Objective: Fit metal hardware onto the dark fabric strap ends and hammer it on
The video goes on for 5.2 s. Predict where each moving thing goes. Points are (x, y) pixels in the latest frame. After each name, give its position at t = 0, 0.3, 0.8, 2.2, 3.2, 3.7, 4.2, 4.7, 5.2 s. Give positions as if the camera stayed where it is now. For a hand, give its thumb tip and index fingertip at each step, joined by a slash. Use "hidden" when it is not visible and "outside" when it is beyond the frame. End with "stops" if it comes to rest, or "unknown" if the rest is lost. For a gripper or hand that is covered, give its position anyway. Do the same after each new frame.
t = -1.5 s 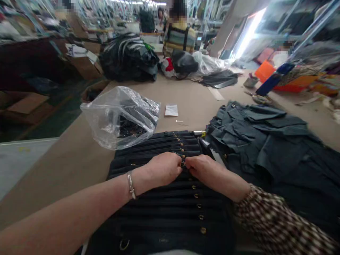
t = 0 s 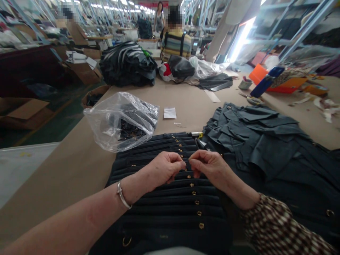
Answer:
bunch of dark pull straps with metal clips: hidden hidden hidden hidden hidden hidden (178, 182) (176, 194) hidden
left hand: (187, 164)/(182, 168) (186, 173)/(180, 181) (185, 173)/(180, 180) (188, 157)/(186, 175) (188, 183)/(184, 189) (184, 181)/(179, 187) (191, 157)/(192, 170) (195, 175)/(188, 182) (192, 192)/(187, 198)
right hand: (190, 161)/(191, 165) (195, 173)/(190, 176) (195, 175)/(191, 178) (173, 193)/(172, 191) (198, 183)/(195, 188) (198, 182)/(197, 186) (183, 184)/(182, 181) (193, 178)/(193, 181) (203, 191)/(199, 196)

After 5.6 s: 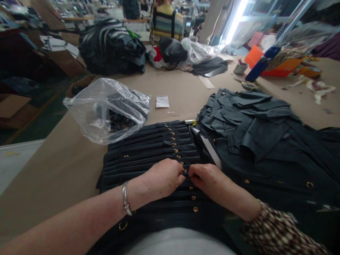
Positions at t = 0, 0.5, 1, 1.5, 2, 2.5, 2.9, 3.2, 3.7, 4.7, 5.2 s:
bunch of dark pull straps with metal clips: hidden hidden (169, 181) (167, 187) hidden hidden hidden hidden (170, 188) hidden hidden
small dark pull strap with gold clip: hidden hidden hidden (187, 168) (194, 186) (191, 184) (191, 184) (190, 185) hidden hidden hidden
left hand: (185, 177)/(179, 182) (186, 167)/(184, 172) (186, 152)/(188, 165) (186, 173)/(183, 178) (192, 186)/(187, 196) (189, 183)/(186, 189) (189, 183)/(184, 191) (188, 183)/(183, 189) (189, 165)/(188, 175) (192, 190)/(186, 195) (192, 193)/(188, 201)
right hand: (194, 177)/(192, 181) (189, 166)/(184, 169) (176, 172)/(171, 168) (190, 165)/(193, 169) (197, 186)/(196, 191) (197, 185)/(193, 186) (199, 187)/(195, 191) (198, 187)/(194, 190) (192, 177)/(187, 180) (196, 193)/(196, 193) (200, 197)/(192, 195)

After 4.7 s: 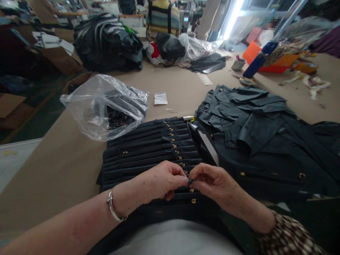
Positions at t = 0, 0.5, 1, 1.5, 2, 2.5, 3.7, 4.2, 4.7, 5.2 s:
small dark pull strap with gold clip: (190, 182) (192, 184) (193, 188) (193, 187) (187, 187) hidden hidden (174, 178) stops
small dark pull strap with gold clip: hidden hidden hidden hidden hidden hidden (196, 199) (187, 201) (176, 188) (176, 188)
left hand: (190, 182)/(184, 187) (190, 185)/(186, 193) (191, 186)/(188, 194) (191, 188)/(187, 195) (184, 181)/(179, 188) (187, 155)/(191, 164) (192, 195)/(187, 208) (182, 191)/(175, 201) (108, 115)/(112, 110) (112, 114)/(117, 111)
right hand: (193, 185)/(193, 185) (197, 189)/(190, 187) (200, 189)/(194, 191) (201, 191)/(196, 195) (200, 187)/(198, 192) (176, 183)/(175, 176) (201, 201)/(196, 203) (200, 198)/(198, 205) (205, 180)/(202, 185) (189, 123)/(188, 125)

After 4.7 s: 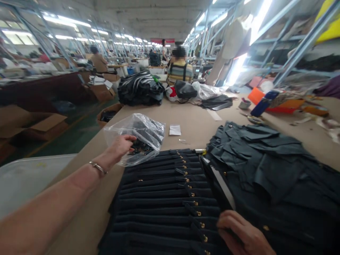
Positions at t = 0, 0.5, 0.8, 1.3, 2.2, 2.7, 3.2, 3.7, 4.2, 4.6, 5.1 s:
small mallet with yellow tip and black handle: (208, 164) (207, 159) (202, 147) (226, 111) (200, 159) (196, 161) (200, 156) (208, 164) (205, 182) (220, 180) (213, 181)
left hand: (134, 144)/(138, 140) (140, 144)/(143, 142) (146, 159)/(151, 159) (154, 161)/(160, 162) (186, 168)/(181, 155) (181, 169)/(177, 157) (181, 169)/(176, 156) (181, 169)/(176, 157) (181, 169)/(176, 156) (186, 170)/(180, 155) (189, 195)/(184, 177)
right hand: (222, 228)/(219, 234) (202, 156)/(201, 158) (199, 149)/(199, 151) (218, 122)/(220, 120) (213, 181)/(208, 174) (211, 179)/(204, 167) (214, 177)/(208, 164) (218, 194)/(213, 177) (221, 206)/(215, 188) (237, 217)/(229, 195) (229, 218)/(223, 193)

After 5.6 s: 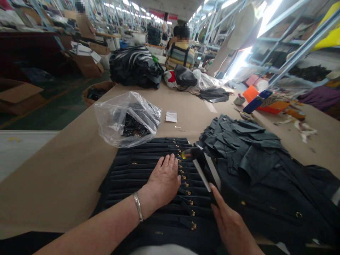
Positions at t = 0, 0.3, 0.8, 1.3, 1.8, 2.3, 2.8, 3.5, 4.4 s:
small mallet with yellow tip and black handle: (202, 174) (212, 179) (203, 190) (218, 194) (231, 205) (224, 184) (210, 198) (209, 207) (228, 215)
left hand: (180, 176)/(177, 160) (179, 176)/(177, 160) (178, 176)/(176, 160) (179, 175)/(176, 159) (178, 175)/(176, 159) (176, 163)/(174, 150) (186, 204)/(183, 181) (183, 202)/(182, 181) (183, 202)/(182, 181)
right hand: (214, 202)/(210, 183) (219, 211)/(218, 188) (224, 222)/(217, 198) (236, 237)/(230, 209) (239, 248)/(235, 217) (239, 226)/(235, 199) (229, 237)/(222, 211) (233, 251)/(226, 221) outside/(240, 231)

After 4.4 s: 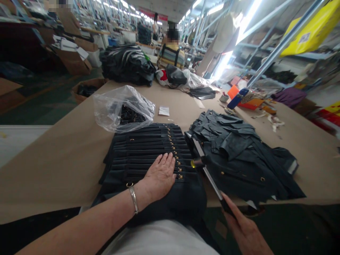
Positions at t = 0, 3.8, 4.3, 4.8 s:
small mallet with yellow tip and black handle: (211, 182) (193, 124) stops
dark fabric panel with zipper and gold ring: (242, 176) (236, 170) (235, 158) (195, 156)
right hand: (224, 211)/(220, 192) (229, 146)/(221, 145) (212, 163)/(209, 162) (212, 139)/(204, 141)

